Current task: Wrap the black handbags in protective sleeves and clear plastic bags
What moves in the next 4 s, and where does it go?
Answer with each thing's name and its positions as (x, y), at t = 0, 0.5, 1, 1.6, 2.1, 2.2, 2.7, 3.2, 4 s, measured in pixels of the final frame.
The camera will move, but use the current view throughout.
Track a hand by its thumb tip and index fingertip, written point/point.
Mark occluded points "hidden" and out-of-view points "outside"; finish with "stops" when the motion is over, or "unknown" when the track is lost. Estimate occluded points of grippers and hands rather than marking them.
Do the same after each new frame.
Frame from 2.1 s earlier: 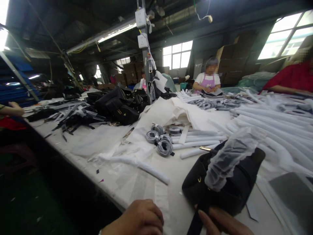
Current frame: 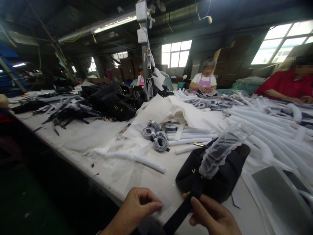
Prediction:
black handbag: hidden (211, 171) (211, 169) (210, 169) (211, 170) (211, 170) (210, 169) (218, 169) (207, 166)
clear plastic strap sleeve: (160, 209) (153, 215) (154, 214) (154, 213) (150, 213) (150, 214) (155, 221) (187, 197) (183, 186)
left hand: (163, 205)/(159, 208) (155, 217)/(152, 216) (156, 217)/(153, 217) (156, 215)/(152, 216) (155, 211)/(150, 214) (154, 211)/(151, 214) (166, 200)/(165, 206) (195, 182)/(195, 183) (186, 181)/(186, 182)

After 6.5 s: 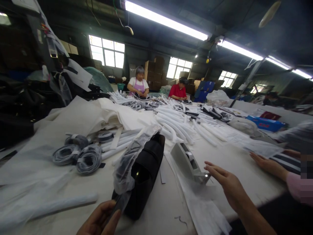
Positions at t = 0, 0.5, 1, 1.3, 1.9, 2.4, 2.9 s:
black handbag: hidden hidden (137, 175) (131, 174) (135, 173) (140, 172) (130, 174)
clear plastic strap sleeve: hidden hidden (121, 210) (113, 218) (121, 214) (129, 221) (123, 218)
right hand: (204, 166)/(201, 167) (209, 181)/(208, 183) (139, 223)/(137, 234) (118, 206)/(125, 227) (125, 215)/(128, 223) (126, 210)/(125, 228) (122, 230)/(114, 219)

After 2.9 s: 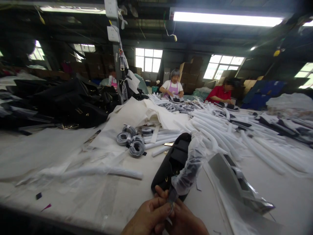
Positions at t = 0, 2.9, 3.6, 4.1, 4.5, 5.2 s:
black handbag: (176, 166) (172, 174) (174, 162) (175, 174) (172, 174) (170, 179)
clear plastic strap sleeve: (171, 199) hidden hidden (225, 195) stops
left hand: (172, 203)/(171, 212) (142, 149)/(139, 143) (144, 152)/(144, 143) (154, 200)/(161, 164) (157, 179)/(172, 173) (159, 198)/(170, 195)

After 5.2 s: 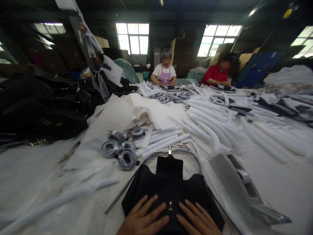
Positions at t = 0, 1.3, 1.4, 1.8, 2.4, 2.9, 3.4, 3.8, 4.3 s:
white protective sheet: hidden (171, 109) (205, 143) (170, 195) (168, 200) (169, 199) stops
right hand: (187, 232)/(175, 219) (179, 117)/(178, 112) (169, 152)/(165, 145) (169, 230)/(159, 203) outside/(153, 207) outside/(157, 207) outside/(158, 209) (183, 210)/(175, 195) (185, 217)/(171, 206)

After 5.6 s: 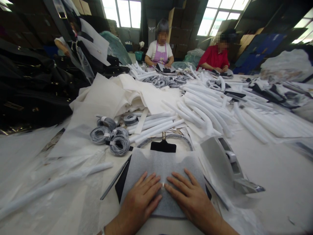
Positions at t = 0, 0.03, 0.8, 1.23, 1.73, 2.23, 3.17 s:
right hand: (177, 192)/(164, 186) (177, 193)/(164, 186) (177, 192)/(165, 185) (178, 192)/(165, 185) (174, 197)/(164, 179) (174, 195)/(165, 179) (170, 192)/(164, 186)

